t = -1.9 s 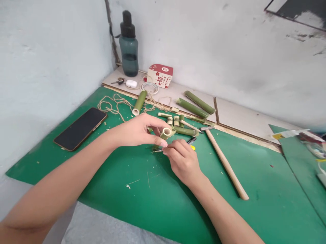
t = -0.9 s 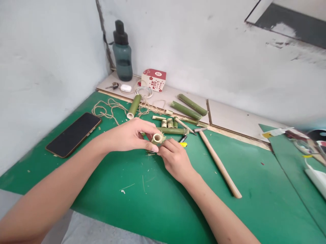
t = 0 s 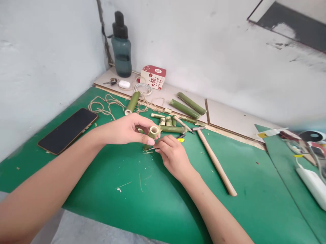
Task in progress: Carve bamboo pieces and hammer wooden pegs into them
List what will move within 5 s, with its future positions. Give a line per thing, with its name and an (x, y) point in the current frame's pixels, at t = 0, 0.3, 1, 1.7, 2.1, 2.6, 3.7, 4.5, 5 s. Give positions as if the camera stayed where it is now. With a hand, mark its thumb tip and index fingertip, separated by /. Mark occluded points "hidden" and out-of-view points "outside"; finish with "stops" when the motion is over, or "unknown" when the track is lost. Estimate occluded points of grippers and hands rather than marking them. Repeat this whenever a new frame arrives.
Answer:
green bamboo tube with whittled end: (151, 138) (152, 137) (150, 138) (150, 137) (149, 137) (150, 137) (151, 137) (149, 131) (149, 132)
left hand: (155, 144)/(156, 141) (156, 145)/(157, 140) (154, 144)/(156, 140) (154, 143)/(154, 140) (154, 143)/(153, 140) (154, 144)/(155, 139) (155, 146)/(150, 137) (158, 134)/(150, 126) (158, 132)/(152, 124)
right hand: (159, 146)/(154, 149) (158, 147)/(153, 150) (152, 152)/(148, 154) (157, 150)/(153, 151) (158, 148)/(155, 152) (157, 147)/(154, 149) (155, 147)/(153, 149) (159, 147)/(156, 148) (164, 146)/(161, 145)

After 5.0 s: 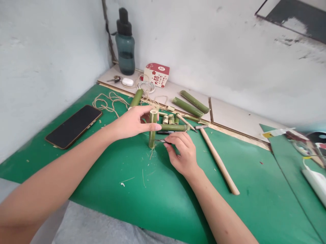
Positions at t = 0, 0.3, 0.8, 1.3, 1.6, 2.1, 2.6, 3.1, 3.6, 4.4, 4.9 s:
green bamboo tube with whittled end: (153, 129) (155, 130) (152, 128) (150, 128) (149, 124) (150, 126) (152, 129) (157, 130) (159, 132) (162, 136) (160, 133)
left hand: (162, 129)/(156, 121) (164, 126)/(160, 117) (157, 120)/(163, 115) (155, 103)/(165, 117) (147, 90)/(158, 121) (153, 101)/(163, 122) (158, 106)/(163, 124) (160, 106)/(173, 119) (170, 125)/(170, 124) (171, 141)/(171, 135) (172, 137)/(170, 131)

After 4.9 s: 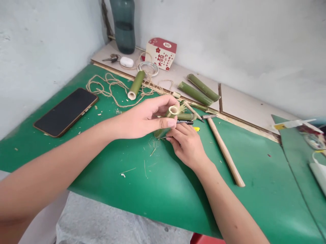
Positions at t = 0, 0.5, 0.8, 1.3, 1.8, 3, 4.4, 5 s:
green bamboo tube with whittled end: (167, 121) (163, 119) (163, 120) (167, 120) (167, 122) (168, 125) (170, 120) (165, 114)
left hand: (182, 126)/(179, 118) (183, 121)/(171, 120) (192, 120)/(169, 126) (195, 125)/(174, 129) (184, 118)/(172, 126) (186, 115)/(175, 124) (192, 118)/(181, 122) (189, 115)/(183, 118)

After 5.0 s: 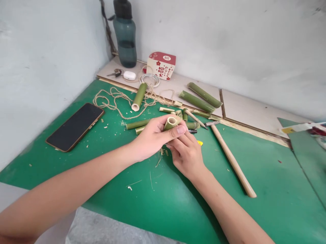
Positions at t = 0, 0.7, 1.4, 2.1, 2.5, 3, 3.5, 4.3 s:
green bamboo tube with whittled end: (168, 129) (169, 131) (162, 127) (169, 132) (168, 133) (167, 133) (172, 136) (175, 135)
yellow and black utility knife: (183, 145) (183, 144) (184, 142) (180, 140) (181, 141) (181, 140) (182, 141) (179, 139)
left hand: (191, 131)/(186, 131) (191, 129)/(183, 131) (177, 110)/(169, 116) (188, 129)/(178, 134) (187, 130)/(172, 136) (191, 135)/(171, 141) (193, 137)/(168, 142) (194, 135)/(173, 142)

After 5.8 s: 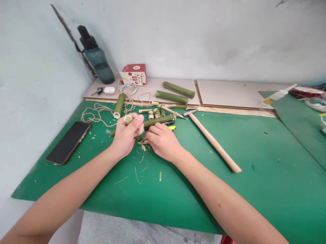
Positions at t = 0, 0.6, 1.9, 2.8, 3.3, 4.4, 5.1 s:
green bamboo tube with whittled end: (133, 127) (132, 126) (132, 124) (136, 128) (135, 130) outside outside
yellow and black utility knife: (159, 134) (156, 131) (152, 131) (161, 133) (161, 135) (185, 141) (199, 149)
left hand: (146, 115)/(136, 128) (137, 111)/(133, 126) (138, 106)/(133, 121) (146, 114)/(135, 129) (146, 114)/(137, 131) outside unknown
right hand: (145, 138)/(146, 139) (144, 138)/(147, 140) (143, 136)/(145, 138) (146, 140)/(146, 140) (148, 141)/(148, 142) (177, 138)/(174, 129) outside/(42, 241)

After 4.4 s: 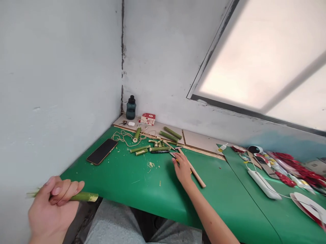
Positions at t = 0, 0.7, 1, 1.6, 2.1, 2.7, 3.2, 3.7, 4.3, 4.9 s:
green bamboo tube with whittled end: (66, 196) (56, 215) (56, 217) (144, 166) (149, 163) (149, 163) (149, 163) (149, 164) (158, 154) (153, 152)
yellow and black utility knife: (176, 159) (183, 163) (183, 163) (183, 163) (183, 163) (183, 163) (183, 163) (178, 160) (186, 159) (185, 160)
left hand: (58, 176)/(53, 196) (41, 196)/(36, 223) (48, 192)/(39, 216) (150, 169)/(142, 172) (178, 145)/(174, 133) (145, 121)/(160, 119) (156, 155)/(159, 152) (154, 165)/(155, 160) (161, 155)/(160, 155) (154, 144)/(155, 145)
right hand: (172, 158)/(169, 155) (103, 205)/(95, 203) (127, 176)/(123, 174) (177, 150)/(166, 144) (180, 136)/(170, 132) (153, 141)/(152, 130) (184, 159)/(184, 153) (177, 162)/(178, 157) (184, 161)/(186, 154) (182, 161)/(183, 157)

